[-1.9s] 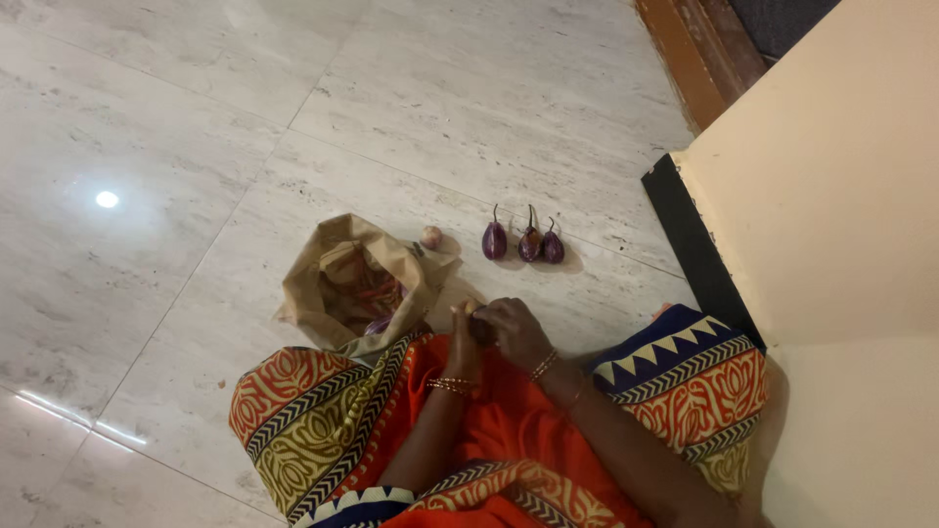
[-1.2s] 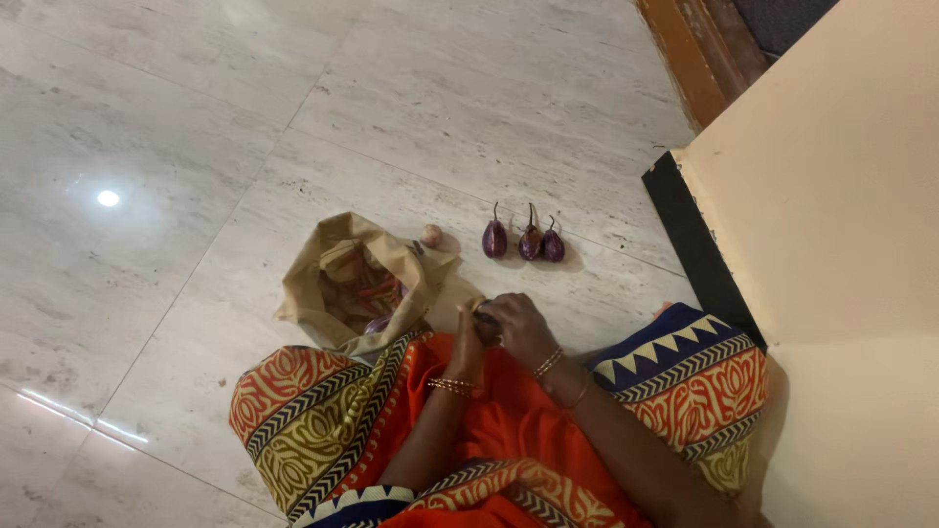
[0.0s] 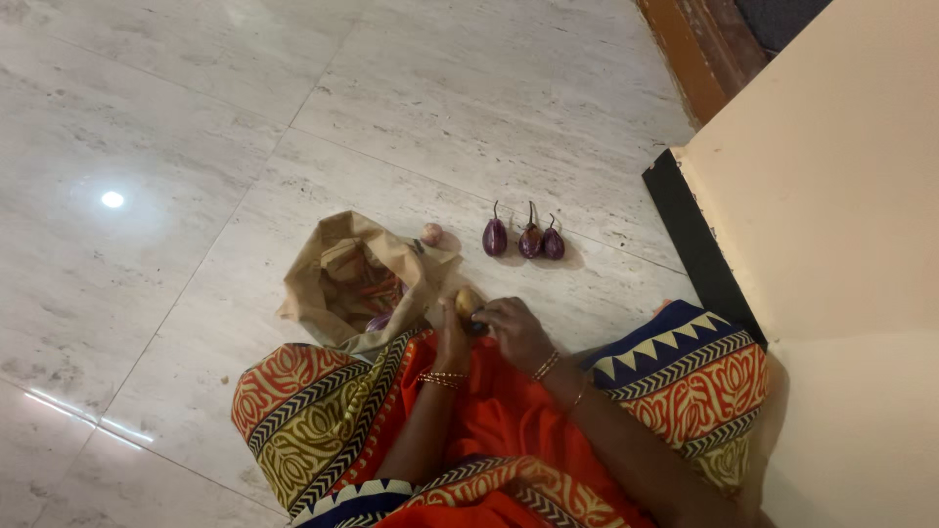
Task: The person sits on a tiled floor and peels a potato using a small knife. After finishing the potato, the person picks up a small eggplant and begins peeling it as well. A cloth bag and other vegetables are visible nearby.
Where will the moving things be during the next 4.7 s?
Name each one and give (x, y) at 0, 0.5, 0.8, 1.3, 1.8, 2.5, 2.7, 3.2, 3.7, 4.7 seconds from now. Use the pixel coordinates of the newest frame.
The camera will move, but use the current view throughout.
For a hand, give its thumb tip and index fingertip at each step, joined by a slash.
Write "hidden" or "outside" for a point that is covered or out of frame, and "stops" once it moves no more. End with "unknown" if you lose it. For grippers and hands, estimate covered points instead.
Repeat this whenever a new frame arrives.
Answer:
yellow-brown potato: (468, 304) (471, 307) (468, 304) (467, 308) (473, 317) (472, 319) (477, 321) (468, 310) (480, 322) (471, 317)
left hand: (440, 298)/(472, 294) (445, 298)/(481, 300) (441, 301)/(469, 300) (440, 300)/(464, 308) (443, 302)/(473, 305) (446, 303)/(480, 308) (451, 302)/(488, 314) (446, 303)/(473, 315) (465, 307)/(479, 308) (452, 301)/(476, 305)

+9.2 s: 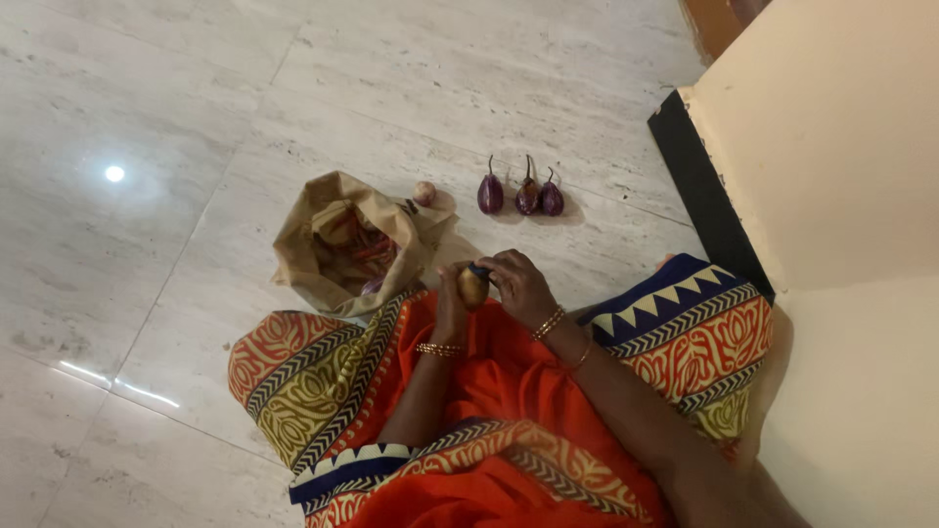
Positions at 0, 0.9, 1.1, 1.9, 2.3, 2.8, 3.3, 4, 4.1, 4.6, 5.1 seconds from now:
yellow-brown potato: (471, 286) (451, 270) (456, 271) (455, 275) (451, 274) (467, 282) (456, 275) (456, 271) (455, 269) (473, 280) (476, 283)
small dark blue cloth: (481, 273) (459, 290) (466, 283) (466, 280) (466, 283) (480, 267) (467, 279) (471, 275) (468, 278) (477, 273) (486, 265)
left hand: (440, 267)/(473, 265) (424, 262)/(453, 259) (429, 262)/(459, 261) (428, 261)/(457, 262) (427, 262)/(450, 263) (440, 263)/(472, 269) (429, 263)/(462, 267) (428, 261)/(459, 260) (427, 262)/(454, 262) (449, 262)/(474, 262) (447, 261)/(481, 267)
right hand: (495, 276)/(480, 260) (486, 297)/(460, 286) (492, 289)/(469, 277) (490, 291)/(467, 276) (483, 290)/(466, 279) (492, 273)/(484, 261) (487, 288)/(470, 277) (487, 284)/(473, 272) (486, 289)/(470, 275) (497, 281)/(478, 271) (497, 268)/(485, 259)

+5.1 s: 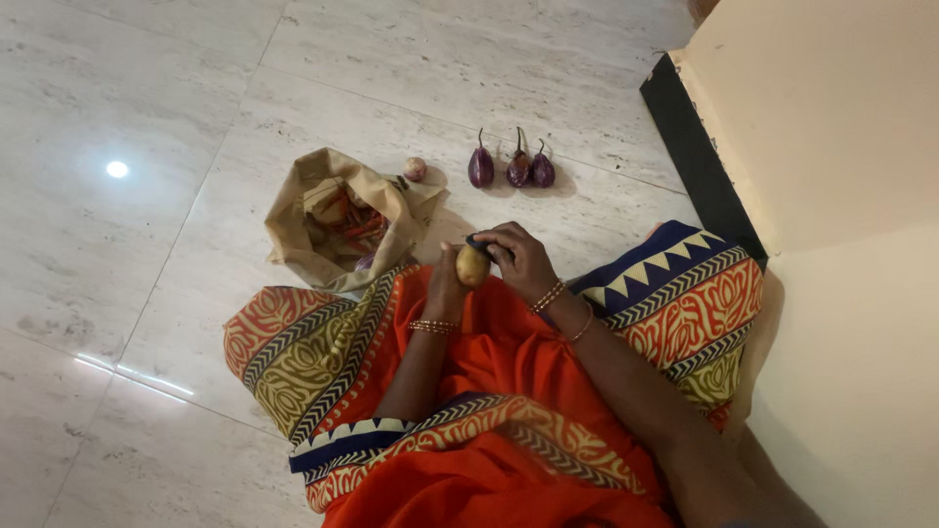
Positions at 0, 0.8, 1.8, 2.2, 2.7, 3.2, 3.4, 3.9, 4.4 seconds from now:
yellow-brown potato: (471, 264) (467, 259) (462, 240) (468, 240) (468, 243) (482, 259) (484, 258) (467, 247) (464, 248)
small dark blue cloth: (478, 245) (474, 247) (484, 247) (496, 243) (486, 242) (487, 247) (505, 244) (499, 251) (492, 256)
left hand: (441, 242)/(476, 248) (442, 241)/(467, 237) (442, 239)/(449, 234) (454, 245)/(452, 232) (468, 253)/(456, 232) (485, 269)/(474, 240) (479, 267)/(471, 237) (467, 255)/(449, 233) (467, 260)/(454, 236)
right hand: (489, 247)/(477, 238) (492, 256)/(474, 244) (486, 260)/(480, 253) (495, 245)/(491, 239) (496, 252)/(485, 242) (508, 254)/(486, 244) (506, 242)/(495, 236) (495, 248)/(493, 235) (495, 252)/(493, 244)

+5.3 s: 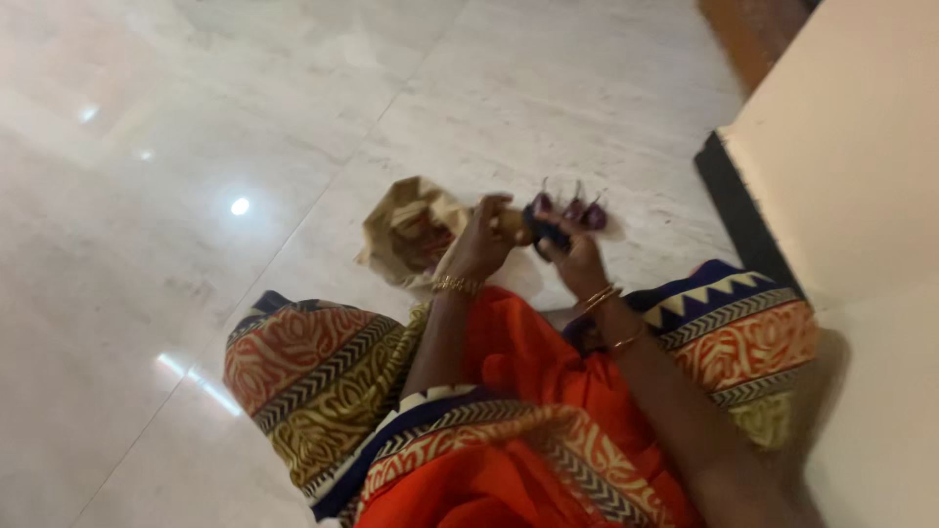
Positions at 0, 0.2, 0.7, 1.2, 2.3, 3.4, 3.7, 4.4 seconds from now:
yellow-brown potato: (511, 224) (514, 187) (505, 189) (540, 219) (547, 215) (551, 213) stops
small dark blue cloth: (543, 232) (547, 194) (524, 193) (550, 207) (553, 203) (560, 203) (556, 198) (556, 195)
left hand: (519, 233)/(507, 197) (515, 193)/(489, 159) (500, 188)/(495, 180) (543, 227)/(541, 208) (550, 221)/(541, 210) (562, 220)/(551, 204) stops
right hand: (539, 242)/(536, 215) (541, 207)/(537, 178) (533, 215)/(516, 177) (563, 220)/(547, 196) (558, 210)/(550, 195) (570, 204)/(559, 195) stops

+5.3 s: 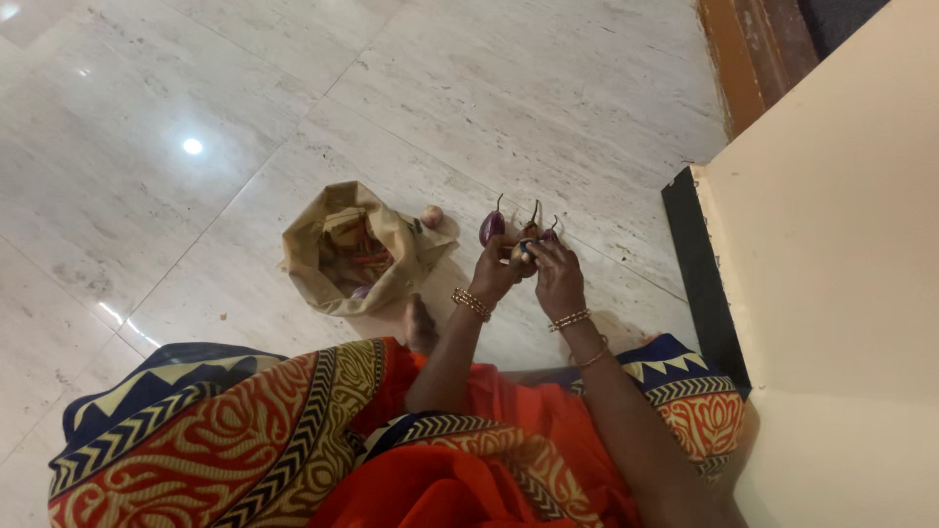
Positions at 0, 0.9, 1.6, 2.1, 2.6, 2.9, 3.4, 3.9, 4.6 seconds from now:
small dark blue cloth: (530, 246) (549, 255) (559, 247) (525, 259) (541, 254) (528, 259) (542, 255) (542, 253) (532, 257)
left hand: (528, 254)/(519, 243) (529, 251)/(525, 238) (524, 242)/(536, 250) (512, 237)/(517, 241) (529, 246)/(531, 241) (516, 242)/(526, 245) (519, 244)/(525, 237) (529, 256)/(528, 241) (519, 249)/(519, 231)
right hand: (542, 260)/(530, 245) (553, 253)/(547, 239) (563, 248)/(559, 233) (534, 264)/(525, 247) (547, 257)/(538, 240) (537, 261)/(527, 247) (546, 253)/(540, 236) (549, 254)/(541, 238) (535, 257)/(529, 241)

